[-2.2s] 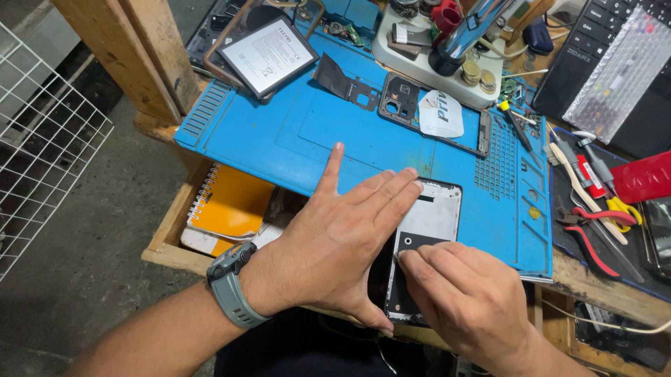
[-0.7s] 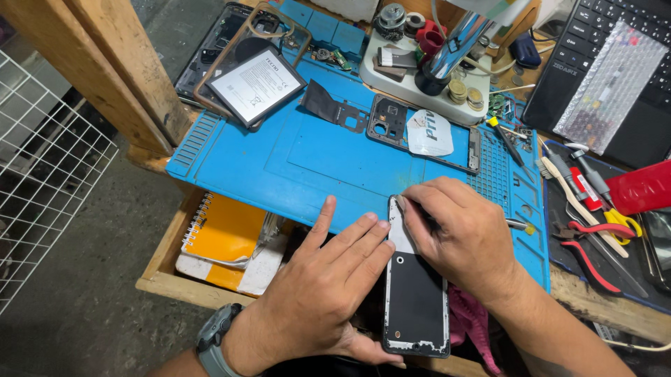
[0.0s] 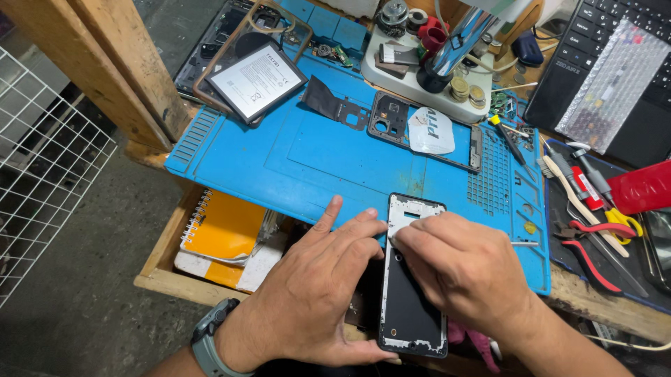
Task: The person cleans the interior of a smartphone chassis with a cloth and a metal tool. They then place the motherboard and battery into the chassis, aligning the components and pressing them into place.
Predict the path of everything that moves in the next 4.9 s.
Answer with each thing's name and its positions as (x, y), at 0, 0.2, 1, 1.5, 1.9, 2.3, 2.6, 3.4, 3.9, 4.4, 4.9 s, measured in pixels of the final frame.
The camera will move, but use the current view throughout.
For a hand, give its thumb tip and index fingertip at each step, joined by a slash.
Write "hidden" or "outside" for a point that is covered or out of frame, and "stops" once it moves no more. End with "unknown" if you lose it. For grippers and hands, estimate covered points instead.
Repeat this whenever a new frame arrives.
smartphone chassis: (415, 274) (411, 276) (430, 273) (456, 228) (452, 212) stops
metal utility knife: (477, 242) (473, 262) (463, 259) (491, 201) (484, 176) (487, 172) (459, 219) (468, 230) stops
left hand: (399, 357)/(378, 249) (393, 360)/(378, 250) (432, 365)/(395, 257) (405, 282)/(414, 179) (387, 238)/(416, 150) (394, 204)/(407, 160) (391, 194)/(410, 156) (394, 198)/(402, 174) stops
right hand: (403, 252)/(400, 233) (404, 280)/(395, 258) (434, 270)/(460, 246) (471, 215)/(465, 199) (454, 190)/(448, 170) (460, 189)/(465, 149) (434, 228)/(427, 204) (406, 226)/(416, 215) (405, 227)/(414, 213) (403, 228)/(414, 215) (412, 226)/(415, 210)

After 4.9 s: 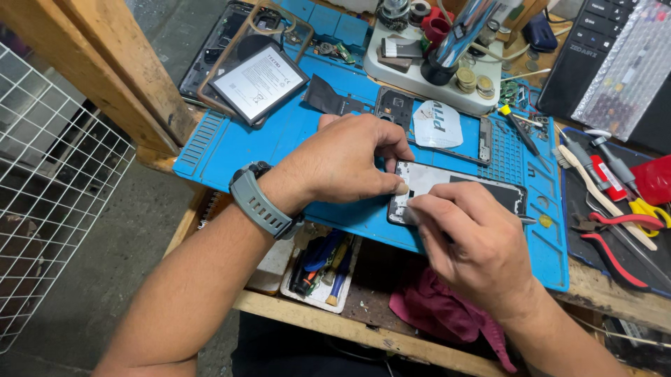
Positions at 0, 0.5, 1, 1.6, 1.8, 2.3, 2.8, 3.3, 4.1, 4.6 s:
metal utility knife: (474, 217) (471, 219) (468, 215) (470, 219) (471, 216) (469, 219) (468, 217) (468, 218) (485, 191) (482, 194)
right hand: (415, 217)/(417, 200) (405, 222)/(411, 205) (411, 225)/(401, 210) stops

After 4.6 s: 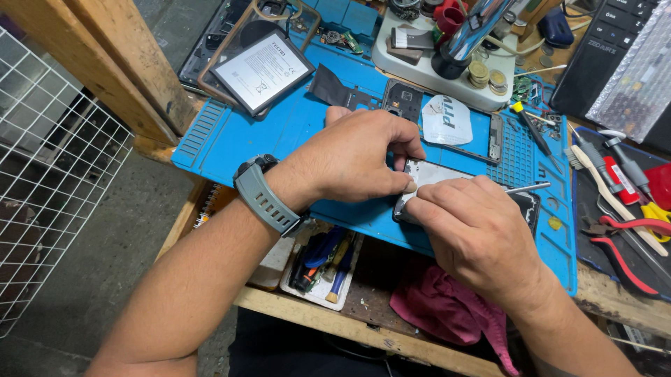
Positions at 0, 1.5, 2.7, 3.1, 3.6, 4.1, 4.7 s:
smartphone chassis: (465, 196) (437, 141) (357, 98) (357, 99) (365, 106) (321, 272) (325, 317)
metal utility knife: (495, 193) (564, 150) (478, 150) (481, 150) (476, 160) (448, 162) (483, 182)
left hand: (407, 187)/(413, 163) (424, 230)/(426, 84) (379, 152)/(383, 76) (379, 161)/(385, 78) (383, 184)/(377, 64) (375, 315)/(307, 212) (386, 340)/(304, 276)
right hand: (430, 222)/(409, 204) (546, 167)/(568, 96) (392, 169)/(398, 155) (395, 177)/(397, 160) (393, 171)/(396, 158) (443, 170)/(436, 149) (402, 253)/(410, 249)

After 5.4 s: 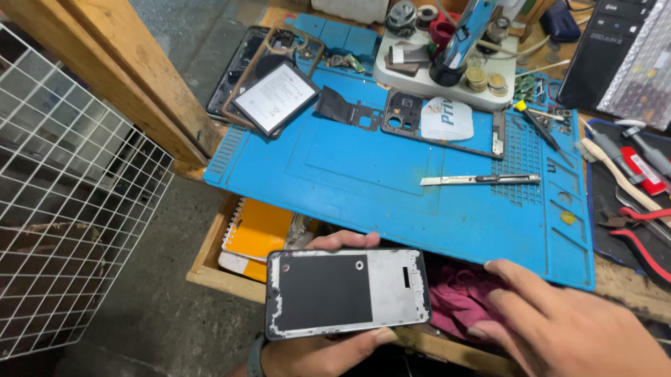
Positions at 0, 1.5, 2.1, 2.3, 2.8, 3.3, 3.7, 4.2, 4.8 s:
smartphone chassis: (347, 292) (415, 233) (414, 231) (413, 232) (402, 230) (400, 231) (412, 224) (494, 247) (494, 154)
pink cloth: (461, 298) (532, 253) (584, 260) (524, 241) (393, 189) (429, 207) (529, 326) outside outside
left hand: (390, 334)/(346, 237) (381, 265)/(384, 180) (375, 258)/(381, 180) (374, 261)/(380, 180) (369, 256)/(373, 180) (366, 257)/(373, 180) (373, 257)/(374, 174) (463, 211)/(462, 178) (485, 120)/(486, 80)
right hand: (479, 330)/(496, 300) (522, 248)/(505, 203) (592, 293)/(570, 245) (543, 289)/(516, 241) (432, 231)/(392, 191) (465, 256)/(431, 211) (518, 337)/(528, 308) (491, 294)/(516, 224) (475, 210)/(475, 157)

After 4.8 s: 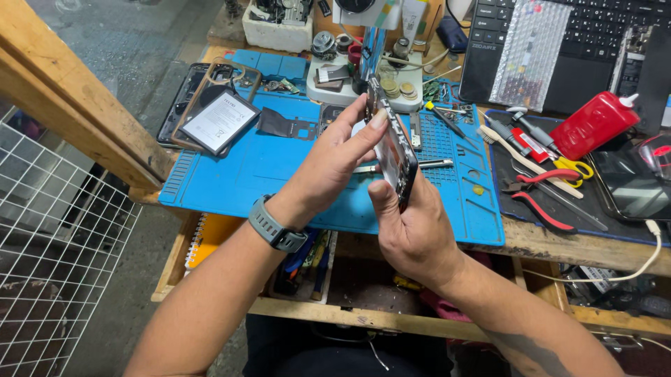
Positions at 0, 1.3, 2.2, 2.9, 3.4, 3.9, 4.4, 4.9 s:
smartphone chassis: (392, 145) (375, 145) (396, 263) (347, 195) (370, 185) stops
bubble wrap sleeve: (529, 54) (529, 54) (529, 54) (532, 35) (516, 3) (588, 26) (626, 45) (474, 97)
replacement phone screen: (529, 54) (529, 54) (529, 54) (532, 36) (517, 8) (585, 48) (607, 128) (607, 171)
left hand: (379, 119)/(387, 93) (354, 122)/(367, 85) (399, 251)/(433, 225) (355, 232)/(373, 167) (488, 90)/outside (495, 94)/outside (571, 59)/(622, 40) (489, 141)/(596, 27)
right hand: (373, 183)/(375, 147) (365, 209)/(385, 140) (416, 272)/(408, 192) (499, 65)/(570, 15) outside outside/(591, 49) (652, 185)/(619, 172) outside/(622, 202)

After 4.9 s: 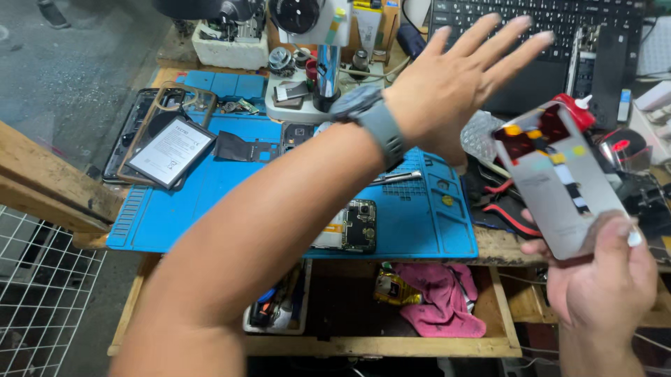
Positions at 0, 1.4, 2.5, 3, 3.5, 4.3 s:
replacement phone screen: (561, 180) (322, 163) (304, 165) (301, 167) (312, 165) (324, 161)
left hand: (446, 157)/(532, 41) (283, 171)/(344, 180) (259, 213)/(325, 154) (256, 227)/(335, 167) (330, 236)/(341, 188) (338, 224)/(343, 207)
right hand: (628, 217)/(578, 210) (313, 221)/(299, 193) (303, 235)/(305, 218) (310, 223)/(308, 213) (327, 223)/(345, 213) (330, 211)/(355, 202)

